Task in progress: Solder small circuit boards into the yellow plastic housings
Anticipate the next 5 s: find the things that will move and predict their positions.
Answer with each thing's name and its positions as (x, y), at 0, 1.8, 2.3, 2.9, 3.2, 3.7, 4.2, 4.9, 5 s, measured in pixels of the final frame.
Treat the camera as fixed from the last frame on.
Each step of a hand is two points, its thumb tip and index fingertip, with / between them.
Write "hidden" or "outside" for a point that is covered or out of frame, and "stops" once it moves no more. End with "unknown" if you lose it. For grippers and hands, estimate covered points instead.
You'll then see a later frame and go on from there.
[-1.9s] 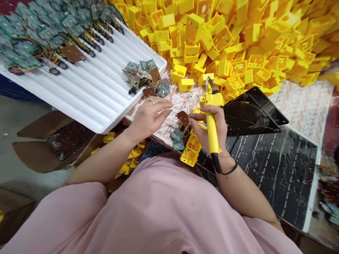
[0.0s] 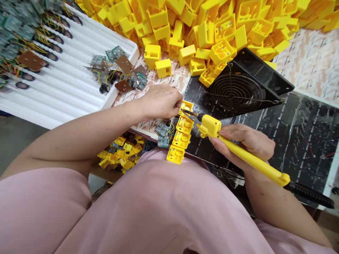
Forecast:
yellow soldering gun: (228, 141) hidden (234, 139) (226, 140) (228, 141) (226, 140) (221, 136) (228, 134) (229, 135)
left hand: (174, 108)/(174, 110) (176, 107)/(176, 107) (176, 106)/(176, 106) (176, 102)/(175, 102) (175, 108)/(174, 106) (176, 105)/(173, 107) (177, 101)/(175, 104) stops

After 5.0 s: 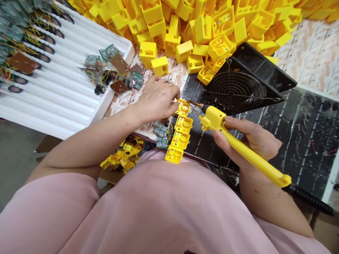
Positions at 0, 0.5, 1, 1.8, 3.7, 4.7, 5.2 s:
yellow soldering gun: (229, 135) (231, 136) (226, 140) (241, 136) (247, 162) (318, 198) (275, 170)
row of yellow plastic housings: (180, 132) (180, 132) (180, 132) (180, 132) (117, 149) hidden hidden
yellow plastic housing: (160, 66) (160, 66) (160, 66) (160, 66) (160, 66) (192, 119) (188, 135)
left hand: (176, 102)/(175, 102) (176, 102)/(176, 103) (169, 107)/(171, 108) (170, 107)/(169, 107) (122, 153)/(122, 141) (185, 129)/(206, 114) (186, 102)/(183, 68)
right hand: (210, 130)/(218, 123) (213, 130)/(222, 114) (206, 139)/(218, 137) (221, 132)/(230, 126) (236, 162)/(263, 148) (318, 192)/outside unknown

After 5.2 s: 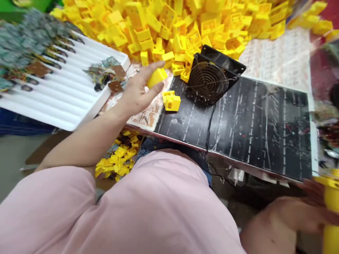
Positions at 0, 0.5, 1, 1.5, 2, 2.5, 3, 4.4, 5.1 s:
yellow soldering gun: (252, 142) (203, 114) (187, 114) (188, 111) (197, 112) (206, 110) (273, 123) (204, 109) (219, 114)
yellow plastic housing: (173, 104) (173, 104) (174, 119) (177, 119) (179, 119) (180, 119) (180, 119) (183, 122) (182, 121)
yellow plastic housing: (168, 97) (168, 97) (170, 99) (168, 102) (166, 104) (166, 101) (168, 103) (163, 116) (163, 116)
yellow plastic housing: (157, 77) (145, 113) (147, 117) stops
left hand: (165, 83)/(164, 65) (153, 114)/(155, 107) (154, 107)/(158, 109) unknown

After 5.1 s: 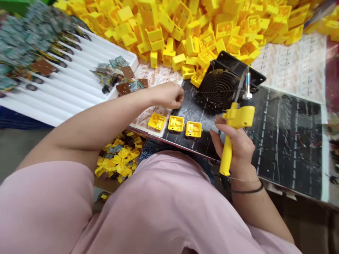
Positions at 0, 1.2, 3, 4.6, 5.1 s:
yellow soldering gun: (235, 127) (202, 118) hidden (182, 121) (247, 130)
yellow plastic housing: (176, 124) (176, 124) (176, 124) (180, 131) (189, 133)
small wired circuit board: hidden outside (140, 119) (140, 119) (157, 128)
left hand: (178, 105)/(179, 107) outside (148, 116)/(149, 118) (149, 118)/(151, 122) (163, 126)/(164, 129)
right hand: (214, 132)/(215, 127) (183, 128)/(185, 120) unknown

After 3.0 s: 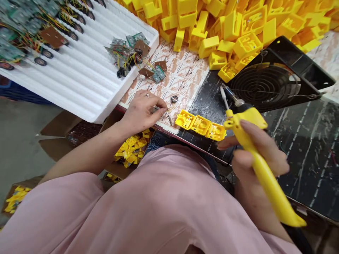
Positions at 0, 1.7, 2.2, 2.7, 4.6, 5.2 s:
yellow soldering gun: hidden (204, 119) (295, 145) (263, 159) (267, 152) (264, 152)
yellow plastic housing: (200, 126) (196, 129) (207, 133) stops
small wired circuit board: (155, 110) (155, 111) (173, 123) (178, 120) (171, 121) (171, 120)
left hand: (164, 109)/(163, 110) (166, 111)/(166, 115) (179, 121)/(179, 124) (183, 119)/(181, 122) (160, 105)/(158, 109) (166, 109)/(165, 113)

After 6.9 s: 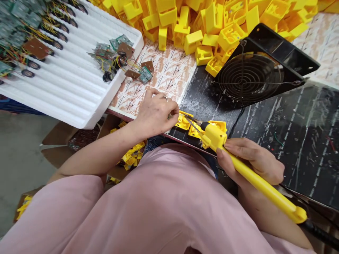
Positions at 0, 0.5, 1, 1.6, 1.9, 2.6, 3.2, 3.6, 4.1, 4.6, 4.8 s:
yellow soldering gun: (230, 154) (228, 153) (267, 152) (216, 124) (217, 117) (212, 115) (225, 107) (229, 111) (233, 112) (320, 159) (266, 168)
yellow plastic housing: (196, 131) (196, 131) (196, 131) (197, 130) (199, 122) (195, 122) stops
yellow plastic housing: (184, 121) (184, 121) (184, 121) (184, 121) (172, 112) (168, 116) (168, 116) (168, 116) hidden hidden hidden
small wired circuit board: hidden hidden hidden hidden (129, 71) outside (174, 115) (181, 114) hidden hidden hidden
left hand: (175, 112)/(175, 116) (177, 113)/(174, 116) (176, 111)/(173, 114) (185, 125)/(193, 107) (172, 110)/(175, 90) outside (209, 108)/(186, 108) (212, 117)/(190, 114) (187, 115)/(190, 118) (187, 119)/(184, 121) (190, 117)/(187, 119)
right hand: (212, 146)/(222, 151) (211, 147)/(220, 152) (232, 162)/(242, 131) (198, 139)/(201, 129) (200, 130)/(202, 122) (195, 124)/(194, 116) (190, 122)/(205, 105) (191, 124)/(207, 108) (200, 124)/(204, 115) outside (241, 159)/(272, 147)

